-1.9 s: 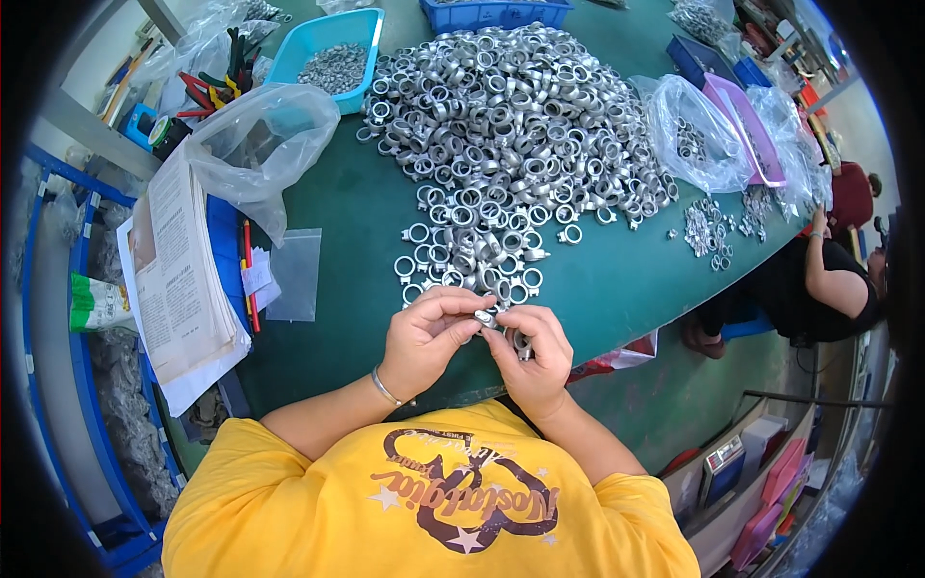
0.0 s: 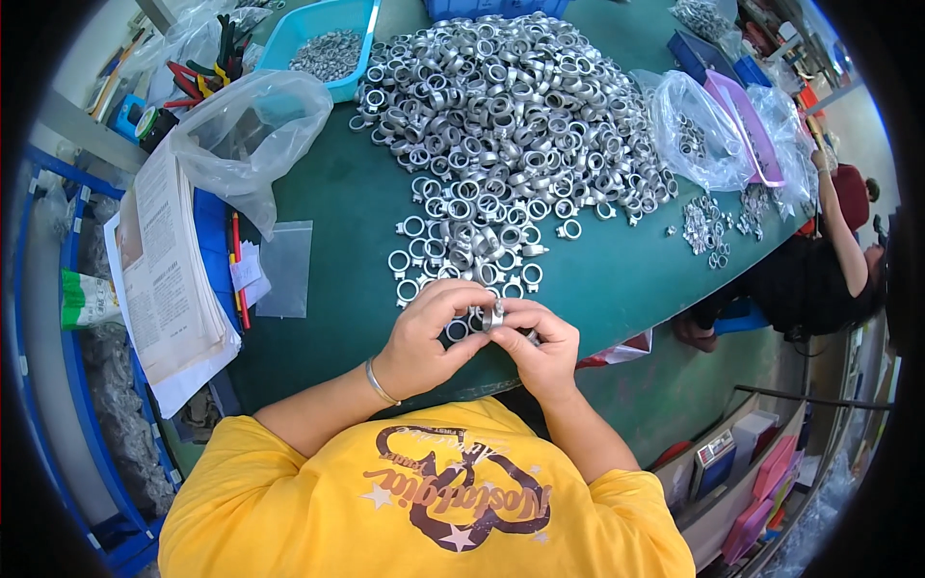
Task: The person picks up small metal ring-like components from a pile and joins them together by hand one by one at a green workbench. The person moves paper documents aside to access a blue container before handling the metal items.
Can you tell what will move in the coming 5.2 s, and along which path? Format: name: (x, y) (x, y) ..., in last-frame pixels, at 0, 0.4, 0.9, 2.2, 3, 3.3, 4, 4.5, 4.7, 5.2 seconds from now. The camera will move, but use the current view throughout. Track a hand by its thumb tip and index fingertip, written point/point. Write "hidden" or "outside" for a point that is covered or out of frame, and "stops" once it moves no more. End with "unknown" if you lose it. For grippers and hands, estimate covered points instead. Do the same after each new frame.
bunch of silver metal rings: (532, 337) (533, 337) (528, 335) (561, 351) hidden hidden hidden hidden hidden hidden
silver metal ring: (493, 315) (496, 317) (488, 325) (560, 321) hidden hidden hidden hidden hidden hidden
left hand: (484, 334)/(487, 299) (479, 334)/(485, 304) (479, 331)/(480, 315) (470, 323)/(476, 318) (508, 295)/(514, 283) (522, 294)/(529, 280) (526, 261)/(538, 243) (535, 307)/(543, 295) (548, 310)/(550, 302) (561, 322)/(560, 311)
right hand: (494, 335)/(499, 322) (493, 336)/(512, 331) (492, 336)/(492, 315) (562, 319)/(555, 295) (555, 330)/(557, 321) (609, 322)/(613, 315) (567, 299)/(561, 287) (574, 300)/(568, 287) (578, 302)/(572, 289) (572, 311)/(569, 299)

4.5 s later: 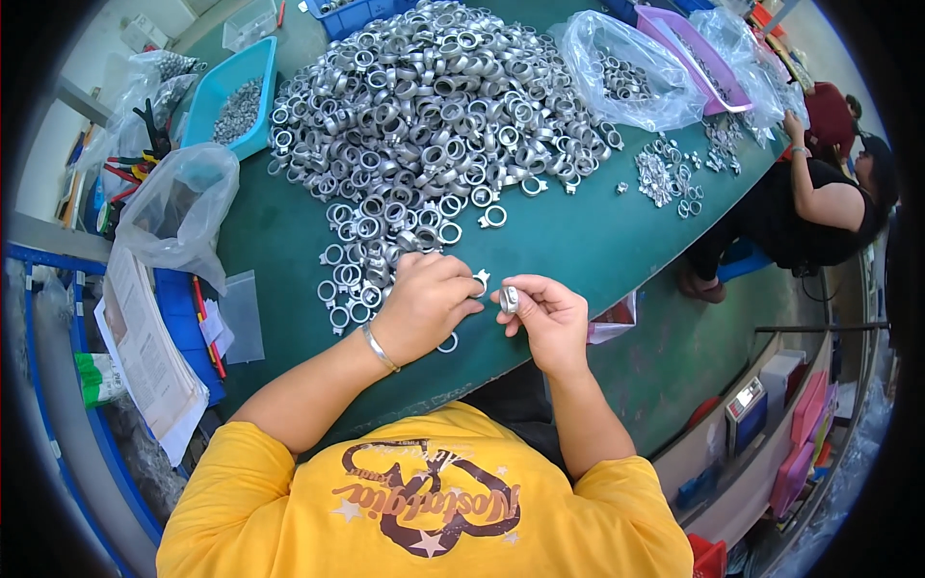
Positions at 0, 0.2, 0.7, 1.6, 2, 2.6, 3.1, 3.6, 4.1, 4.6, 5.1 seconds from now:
silver metal ring: (509, 299) (510, 301) (502, 308) (395, 329) (418, 343) (405, 342) stops
silver metal ring: hidden hidden hidden (481, 292) (463, 326) (451, 330) (445, 332) (443, 331) (442, 328) (441, 335) (444, 337)
left hand: (473, 307)/(477, 293) (482, 308)/(482, 299) (493, 320)/(493, 308) (400, 307)/(404, 292) (450, 346)/(449, 333) (434, 337)/(441, 330) (427, 337)/(435, 324) (426, 334)/(434, 318) (423, 334)/(434, 316) (422, 334)/(431, 322) (424, 341)/(429, 326)
right hand: (512, 291)/(504, 279) (515, 293)/(506, 280) (509, 304)/(502, 293) (492, 288)/(494, 277) (466, 327)/(463, 306) (462, 333)/(459, 318) (458, 337)/(453, 321) (457, 339)/(453, 325) (453, 339)/(454, 317) (447, 345)/(451, 329) (448, 347)/(451, 332)

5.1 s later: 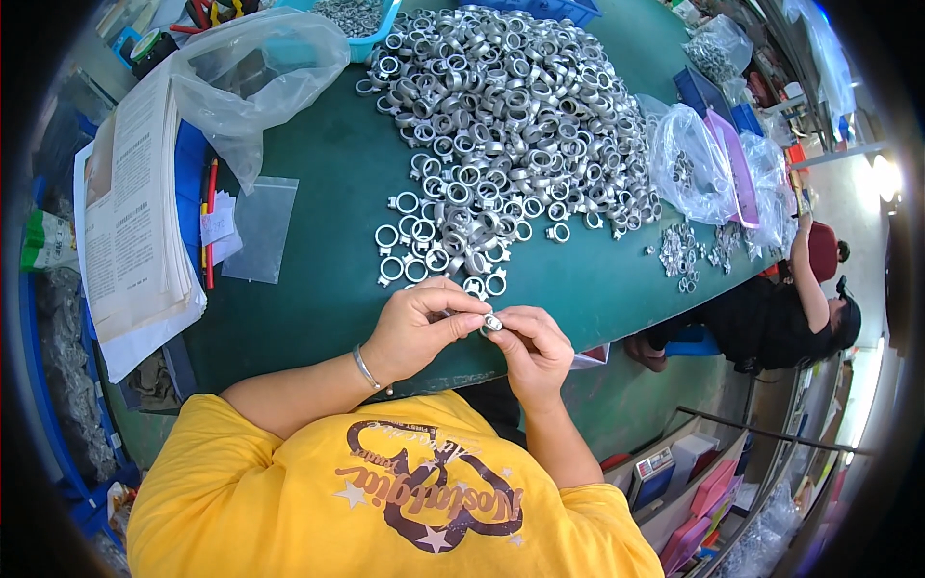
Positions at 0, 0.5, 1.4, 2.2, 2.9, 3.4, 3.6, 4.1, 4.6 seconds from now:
silver metal ring: (493, 322) (489, 317) (493, 306) (492, 318) (492, 320) (497, 311) (651, 214) hidden hidden
left hand: (475, 321)/(484, 308) (478, 318)/(488, 304) (474, 318)/(473, 312) (480, 334)/(481, 325) (484, 339)/(481, 331) (473, 331)/(470, 326) (470, 320)/(466, 320) (466, 312)/(462, 309) (478, 336)/(474, 320)
right hand: (488, 332)/(501, 319) (486, 331)/(500, 318) (500, 298)/(492, 299) (496, 315)/(501, 307) (490, 322)/(491, 310) (511, 303)/(511, 293) (651, 218)/(653, 210) (500, 326)/(509, 325) (493, 326)/(510, 322)

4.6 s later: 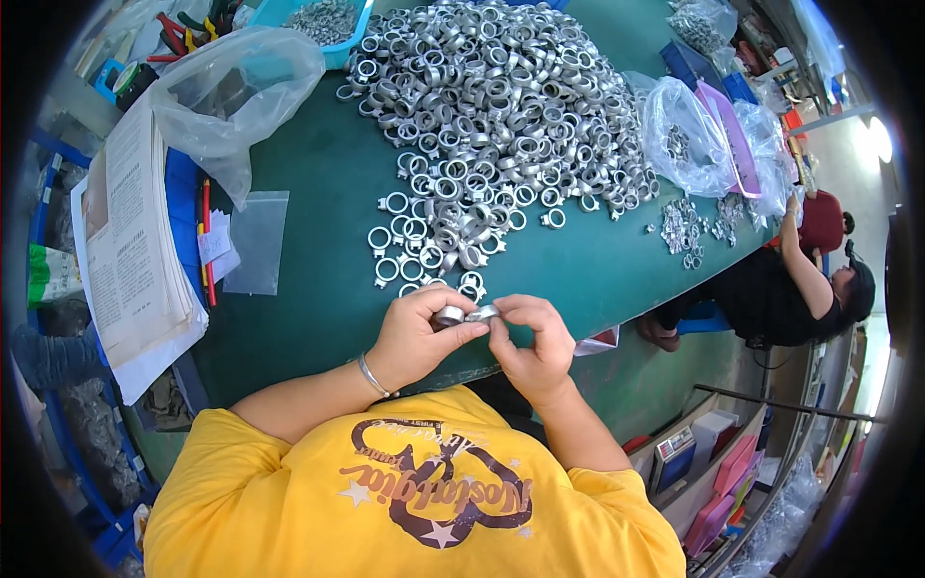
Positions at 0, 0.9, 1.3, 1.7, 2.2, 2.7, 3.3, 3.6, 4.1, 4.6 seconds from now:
silver metal ring: (448, 315) (446, 324) (429, 303) (406, 279) (411, 281) (408, 279) (398, 266) (401, 268) (423, 289) (429, 297)
silver metal ring: (483, 312) (486, 321) (505, 321) (516, 299) hidden hidden (502, 285) (481, 256) (495, 285) (499, 318)
silver metal ring: hidden hidden hidden hidden hidden hidden hidden (456, 249) (468, 276) (472, 289)
left hand: (480, 330)/(475, 314) (482, 336)/(482, 316) (467, 302)/(465, 293) (437, 266)/(436, 270) (445, 271)/(441, 267) (441, 269)/(440, 268) (430, 254)/(428, 254) (433, 256)/(433, 249) (463, 290)/(456, 282) (467, 306)/(459, 294)
right hand: (494, 319)/(510, 314) (491, 328)/(501, 312) (505, 316)/(491, 305) (498, 300)/(500, 295) (491, 282)/(485, 278) (497, 292)/(478, 282) (475, 287)/(479, 276) (461, 245)/(470, 236) (469, 275)/(470, 266) (485, 283)/(471, 273)

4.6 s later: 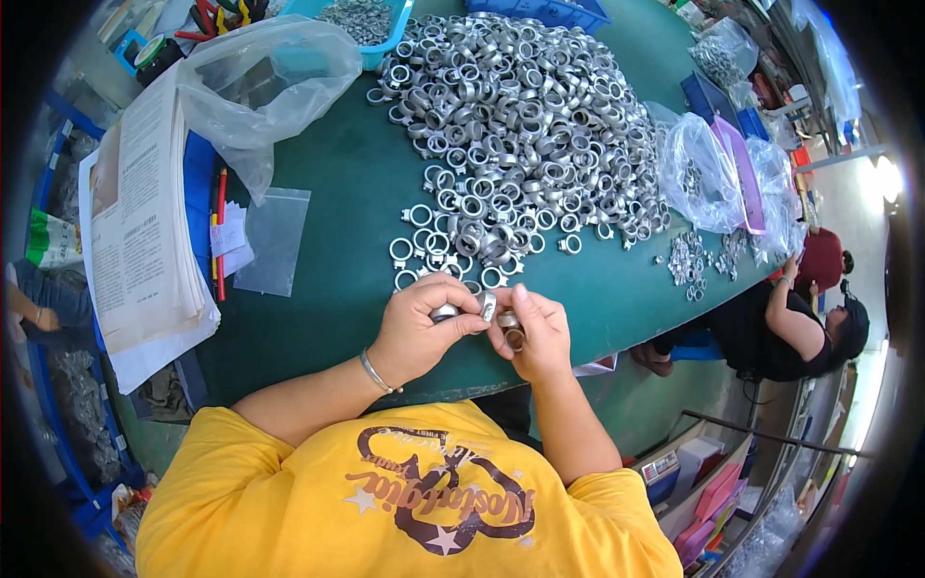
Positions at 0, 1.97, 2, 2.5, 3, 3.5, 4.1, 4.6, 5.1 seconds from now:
silver metal ring: (513, 338) (510, 335) (511, 335) (524, 322) (525, 313) (526, 304) (523, 318) (521, 330) (529, 328)
silver metal ring: (488, 308) (499, 304) (499, 305) (499, 310) (460, 299) hidden hidden hidden hidden
silver metal ring: hidden hidden hidden hidden hidden (491, 282) (488, 301) stops
left hand: (482, 324)/(475, 312) (478, 319)/(482, 305) (478, 320)/(482, 305) (484, 324)/(486, 312) (457, 281)/(473, 279) (471, 302)/(473, 293) (483, 321)/(476, 306) stops
right hand: (501, 303)/(488, 291) (496, 303)/(485, 296) (495, 303)/(485, 296) (496, 307)/(500, 296) (497, 302)/(494, 289) (493, 300)/(502, 287) (488, 313)/(493, 305) (489, 324)/(495, 316) (501, 319)/(492, 302)

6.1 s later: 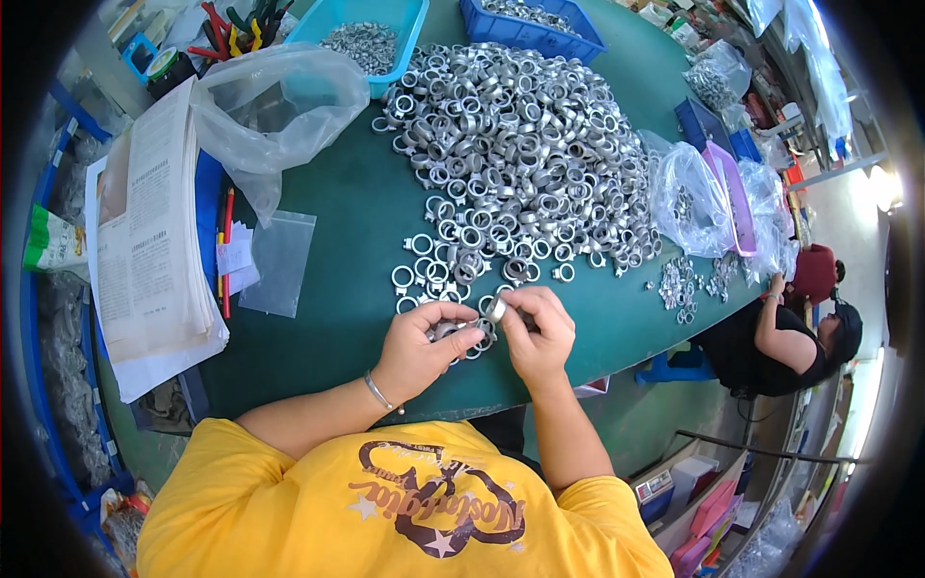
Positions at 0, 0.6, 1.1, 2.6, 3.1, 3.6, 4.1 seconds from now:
silver metal ring: (445, 331) (447, 338) (443, 336) (450, 335) (452, 342) (450, 342) (453, 350)
silver metal ring: (529, 321) (516, 349) (521, 355) (531, 353) (519, 358) stops
silver metal ring: (494, 309) (482, 329) (486, 335) (486, 328) (485, 331) (489, 336) (493, 340)
left hand: (478, 332)/(477, 321) (481, 347)/(477, 318) (474, 342)/(476, 325) (483, 346)/(483, 317) (480, 346)/(479, 319) (479, 351)/(474, 332) (483, 359)/(481, 341)
right hand: (504, 305)/(505, 296) (481, 344)/(494, 328) (484, 347)/(492, 332) (501, 331)/(506, 324) (479, 348)/(493, 336) (491, 342)/(488, 329) (491, 340)/(488, 324)

